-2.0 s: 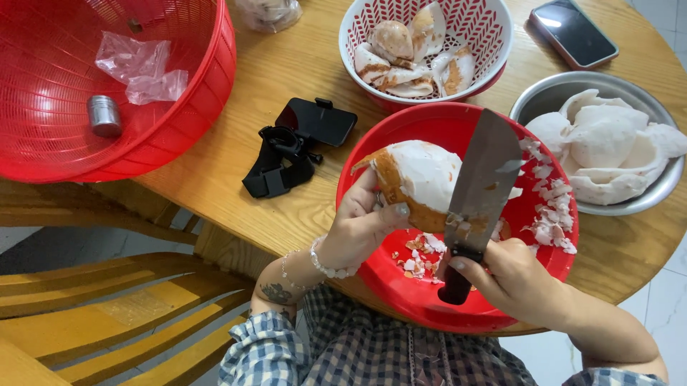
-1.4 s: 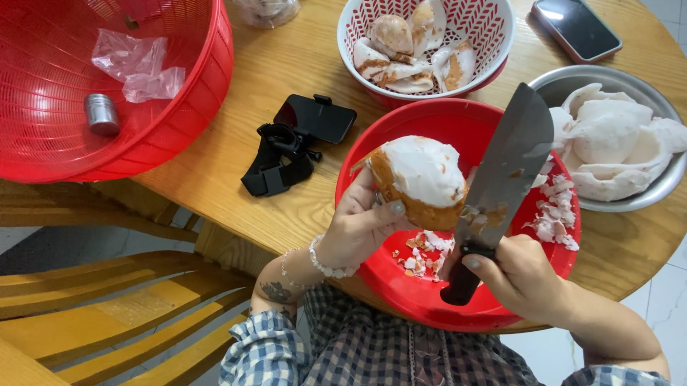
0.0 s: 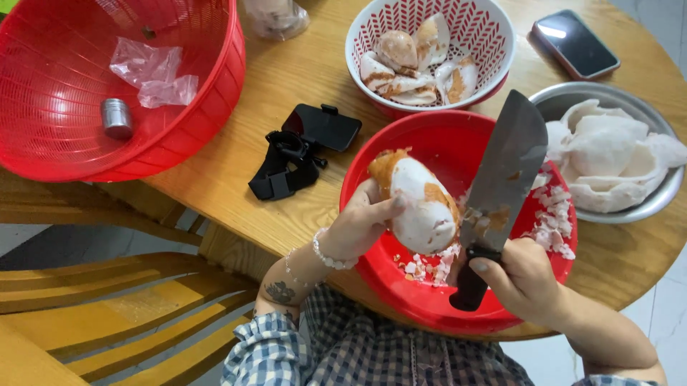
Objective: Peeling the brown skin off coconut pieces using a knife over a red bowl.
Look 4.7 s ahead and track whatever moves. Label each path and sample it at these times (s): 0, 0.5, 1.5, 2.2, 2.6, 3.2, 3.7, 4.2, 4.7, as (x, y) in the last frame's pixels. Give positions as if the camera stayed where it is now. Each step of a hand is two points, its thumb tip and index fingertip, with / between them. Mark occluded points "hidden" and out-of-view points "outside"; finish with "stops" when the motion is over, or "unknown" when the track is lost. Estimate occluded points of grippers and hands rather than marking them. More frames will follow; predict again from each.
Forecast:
large knife with black handle: (499, 195) (487, 197) (472, 206) (476, 203) (477, 207) (475, 209) (483, 201) (475, 208) (533, 188)
coconut piece with brown skin: (416, 204) (416, 183) (416, 203) (419, 202) stops
left hand: (404, 201)/(423, 178) (419, 212)/(420, 170) (406, 235)/(420, 206) (412, 237)/(424, 213) (412, 237)/(423, 212) (419, 239)/(428, 218) (427, 245)/(436, 227) (427, 241)/(435, 222) (423, 237)/(434, 215)
right hand: (479, 261)/(468, 266) (469, 255)/(466, 268) (483, 266)/(470, 280) (471, 266)/(458, 279) (457, 273)/(444, 276) (446, 275)/(436, 278) (449, 269)/(437, 271) (442, 278)/(437, 282) (482, 271)/(456, 272)

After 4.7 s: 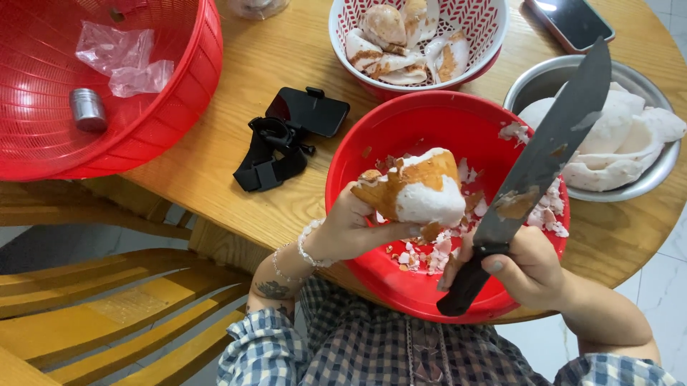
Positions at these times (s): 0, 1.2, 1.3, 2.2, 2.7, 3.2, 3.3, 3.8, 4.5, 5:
large knife with black handle: (534, 175) (506, 178) (485, 185) (475, 183) (476, 179) (476, 182) (480, 178) (464, 190) (455, 196) (481, 180)
coconut piece with brown skin: (416, 192) (409, 183) (407, 185) (409, 182) (413, 194) (418, 207) (420, 210) (420, 205) stops
left hand: (418, 231)/(429, 206) (417, 227)/(422, 191) (415, 234)/(420, 185) (413, 216)/(394, 201) (416, 226)/(427, 192) (415, 239)/(429, 210) (418, 243)/(433, 215) (416, 235)/(429, 213) (423, 236)/(437, 210) (419, 232)/(430, 203)
right hand: (481, 265)/(453, 266) (463, 250)/(449, 254) (454, 250)/(448, 256) (460, 248)/(447, 263) (460, 242)/(450, 262) (462, 247)/(452, 267) (465, 244)/(451, 259) (453, 256)/(445, 264) (445, 257)/(441, 267) (455, 251)/(444, 263)

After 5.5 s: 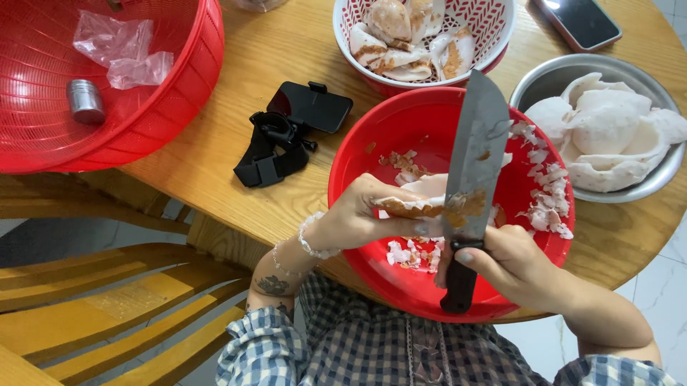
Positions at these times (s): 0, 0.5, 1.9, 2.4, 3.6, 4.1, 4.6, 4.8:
large knife with black handle: (472, 189) (474, 184) (466, 197) (463, 200) (454, 199) (447, 201) (441, 204) (440, 202)
coconut piece with brown skin: (424, 203) (426, 200) (426, 203) (425, 206) (420, 213) (415, 214) stops
left hand: (421, 228)/(435, 207) (422, 229)/(430, 213) (421, 228)/(441, 193) (419, 230)/(439, 202) (421, 224)/(428, 214) (425, 226)/(432, 216) (426, 223)/(431, 212) (428, 231)/(433, 223)
right hand: (454, 251)/(445, 264) (453, 246)/(446, 257) (445, 259)/(433, 262) (440, 260)/(436, 270) (452, 257)/(450, 269) (443, 258)/(448, 273) stops

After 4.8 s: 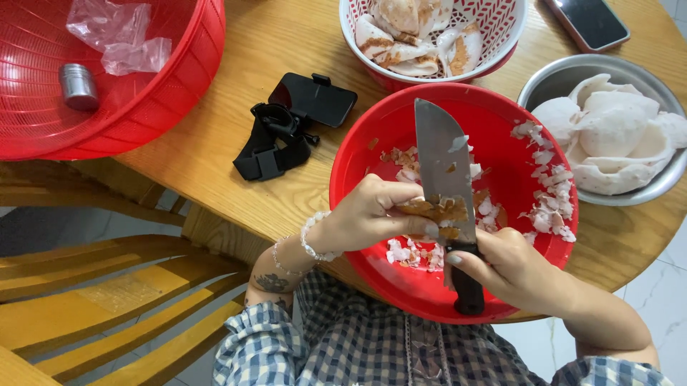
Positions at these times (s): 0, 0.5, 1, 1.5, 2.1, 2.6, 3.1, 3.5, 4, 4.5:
large knife with black handle: (449, 200) (445, 200) (446, 203) (490, 171) (471, 188) (461, 194) (468, 187) (470, 189) (474, 189) (460, 197)
left hand: (437, 229)/(442, 221) (437, 229)/(451, 213) (422, 209)/(446, 205) (423, 191)/(445, 191) (423, 191)/(442, 198) (427, 204)/(441, 212) (413, 187)/(434, 189) (414, 189)/(435, 191) (422, 197)/(440, 203) (421, 196)/(434, 200)
right hand: (451, 256)/(455, 271) (447, 253)/(453, 269) (449, 257)/(453, 274) (470, 233)/(461, 254) (460, 246)/(456, 265) (455, 251)/(454, 268) (461, 243)/(457, 261) (460, 245)/(455, 263) (459, 247)/(455, 266) (451, 258)/(450, 272)

